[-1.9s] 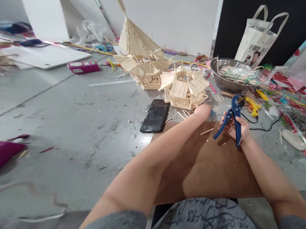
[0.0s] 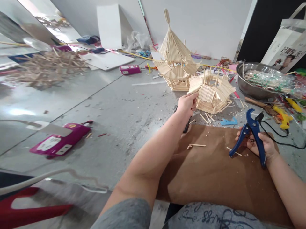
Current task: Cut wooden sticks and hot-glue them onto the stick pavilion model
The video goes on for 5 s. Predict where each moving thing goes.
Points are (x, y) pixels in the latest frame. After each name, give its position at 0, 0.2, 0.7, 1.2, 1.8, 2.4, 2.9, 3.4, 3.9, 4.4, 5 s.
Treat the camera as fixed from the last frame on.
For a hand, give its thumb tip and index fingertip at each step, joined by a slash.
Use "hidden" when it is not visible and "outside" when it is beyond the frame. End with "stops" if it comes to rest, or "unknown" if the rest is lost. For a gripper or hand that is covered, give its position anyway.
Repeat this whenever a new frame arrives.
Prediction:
blue ratchet cutter: (251, 129) (250, 130) (250, 130) (259, 115) (240, 125) (237, 124) stops
yellow hot glue gun: (283, 117) (283, 117) (283, 117) (283, 117) (283, 117) (281, 108) (278, 94) (220, 82) (210, 82) (209, 81) (213, 80)
left hand: (198, 93)/(194, 98) (199, 93)/(194, 97) (200, 93)/(194, 96) (200, 94)/(195, 96) (199, 97)/(194, 100) (194, 100)/(190, 102) (193, 100)/(189, 102) (192, 97)/(188, 100) stops
right hand: (256, 133)/(244, 131) (257, 133)/(244, 132) (256, 133)/(243, 132) (254, 117)/(252, 118) (241, 116)/(247, 113) unknown

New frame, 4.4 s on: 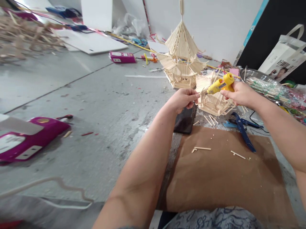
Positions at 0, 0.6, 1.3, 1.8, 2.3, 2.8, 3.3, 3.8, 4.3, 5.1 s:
yellow hot glue gun: (222, 85) (226, 83) (241, 85) (242, 85) (242, 85) (246, 87) (248, 87) (242, 85) (237, 84) (236, 84)
left hand: (201, 96)/(198, 99) (201, 96)/(198, 99) (205, 98)/(201, 100) (205, 98)/(201, 101) (206, 99)/(202, 101) (205, 99)/(202, 100) (206, 98)/(201, 101) (206, 98)/(201, 100) (205, 97)/(203, 98) (205, 100)/(204, 102)
right hand: (220, 92)/(221, 91) (223, 91)/(224, 89) (235, 87)/(234, 93) (237, 87)/(235, 94) (235, 87)/(234, 94) (239, 89)/(238, 95) (239, 90)/(238, 95) (232, 89)/(233, 94) (226, 91)/(229, 94) (226, 91)/(229, 93)

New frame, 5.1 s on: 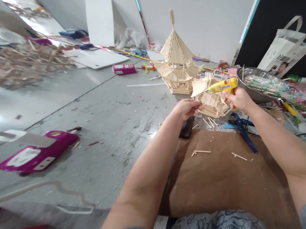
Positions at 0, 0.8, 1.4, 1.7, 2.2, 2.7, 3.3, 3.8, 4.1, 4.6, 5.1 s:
yellow hot glue gun: (226, 87) (225, 87) (239, 89) (268, 99) (282, 102) (282, 102) (277, 102) (276, 102) (275, 103) (273, 104) (271, 104)
short wooden stick: (240, 156) (240, 156) (240, 156) (240, 156) (240, 156) (240, 157) (230, 128) (220, 114) (220, 107) (218, 103) (218, 103)
left hand: (202, 102)/(201, 105) (202, 102)/(201, 105) (197, 99)/(198, 106) (197, 108)/(195, 113) (214, 130)/(216, 131) (237, 157)/(235, 153) (227, 132)/(230, 130) (221, 116)/(220, 119) (219, 110)/(220, 113) (217, 108)/(218, 111) (218, 109)/(218, 111)
right hand: (222, 92)/(225, 94) (221, 93)/(224, 96) (233, 93)/(235, 96) (264, 101)/(258, 105) (278, 104)/(269, 106) (278, 104)/(267, 107) (273, 104)/(266, 105) (272, 104)/(265, 104) (272, 105)/(265, 106) (270, 105)/(262, 106) (267, 107)/(262, 108)

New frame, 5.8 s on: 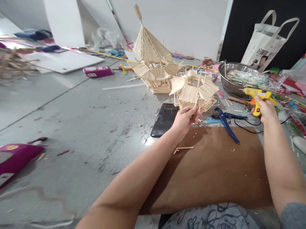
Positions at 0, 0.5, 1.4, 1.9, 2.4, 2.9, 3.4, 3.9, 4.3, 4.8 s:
blue ratchet cutter: (225, 122) (225, 122) (229, 111) (231, 117) (246, 121) (239, 121) (238, 123) (237, 117) (223, 126) (222, 126)
yellow hot glue gun: (258, 97) (261, 109) (263, 112) stops
short wooden stick: (197, 102) (209, 113) (217, 117) (225, 133) (222, 130) (220, 136) (219, 139) (217, 129) (214, 129) (213, 129)
left hand: (198, 108)/(197, 111) (210, 120)/(208, 124) (211, 123)/(213, 124) (221, 138)/(221, 141) (217, 134)/(217, 139) (219, 140)/(218, 141) (223, 142)/(222, 137) (212, 133)/(215, 132) stops
right hand: (256, 97)/(256, 100) (261, 109)/(267, 111) (233, 125)/(236, 128) (235, 135)/(225, 132) (235, 129)/(234, 124) (225, 133)/(227, 129) (225, 133)/(227, 129) (230, 131)/(233, 124) (227, 137)/(224, 125) (227, 138)/(224, 127)

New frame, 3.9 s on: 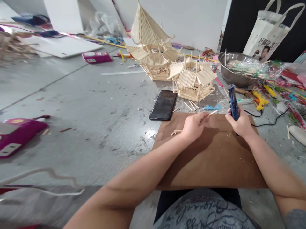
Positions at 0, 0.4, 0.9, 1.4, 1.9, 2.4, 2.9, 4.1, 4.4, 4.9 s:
blue ratchet cutter: (233, 104) (220, 112) (218, 113) (218, 114) (217, 114) (215, 115) stops
short wooden stick: (212, 113) (209, 113) (208, 113) (208, 113) (207, 114) (206, 114) (207, 115) stops
left hand: (208, 117)/(210, 117) (206, 115)/(210, 117) (206, 116)/(209, 119) (206, 116)/(209, 116) (206, 116)/(209, 116) (206, 116)/(207, 118) (206, 116)/(207, 121) (206, 118)/(211, 118) (208, 117)/(207, 123) (205, 118)/(209, 120)
right hand: (226, 116)/(229, 110) (223, 123)/(220, 111) (223, 124)/(220, 113) (223, 124)/(220, 115) (222, 124)/(222, 119) (220, 125)/(220, 116) (223, 125)/(220, 113) (223, 127)/(217, 111) (224, 128)/(216, 112) (222, 127)/(216, 113)

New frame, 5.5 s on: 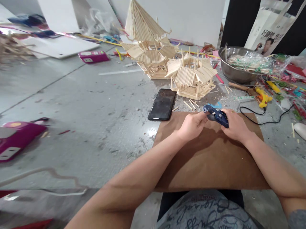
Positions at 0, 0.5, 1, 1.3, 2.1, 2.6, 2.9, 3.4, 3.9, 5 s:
left hand: (207, 118)/(210, 117) (207, 116)/(205, 122) (205, 115)/(204, 117) (204, 117)/(207, 119) (207, 116)/(208, 122) (206, 118)/(210, 122) (207, 118)/(211, 120) (208, 118)/(212, 121) (208, 119)/(213, 119) (209, 112)/(209, 117)

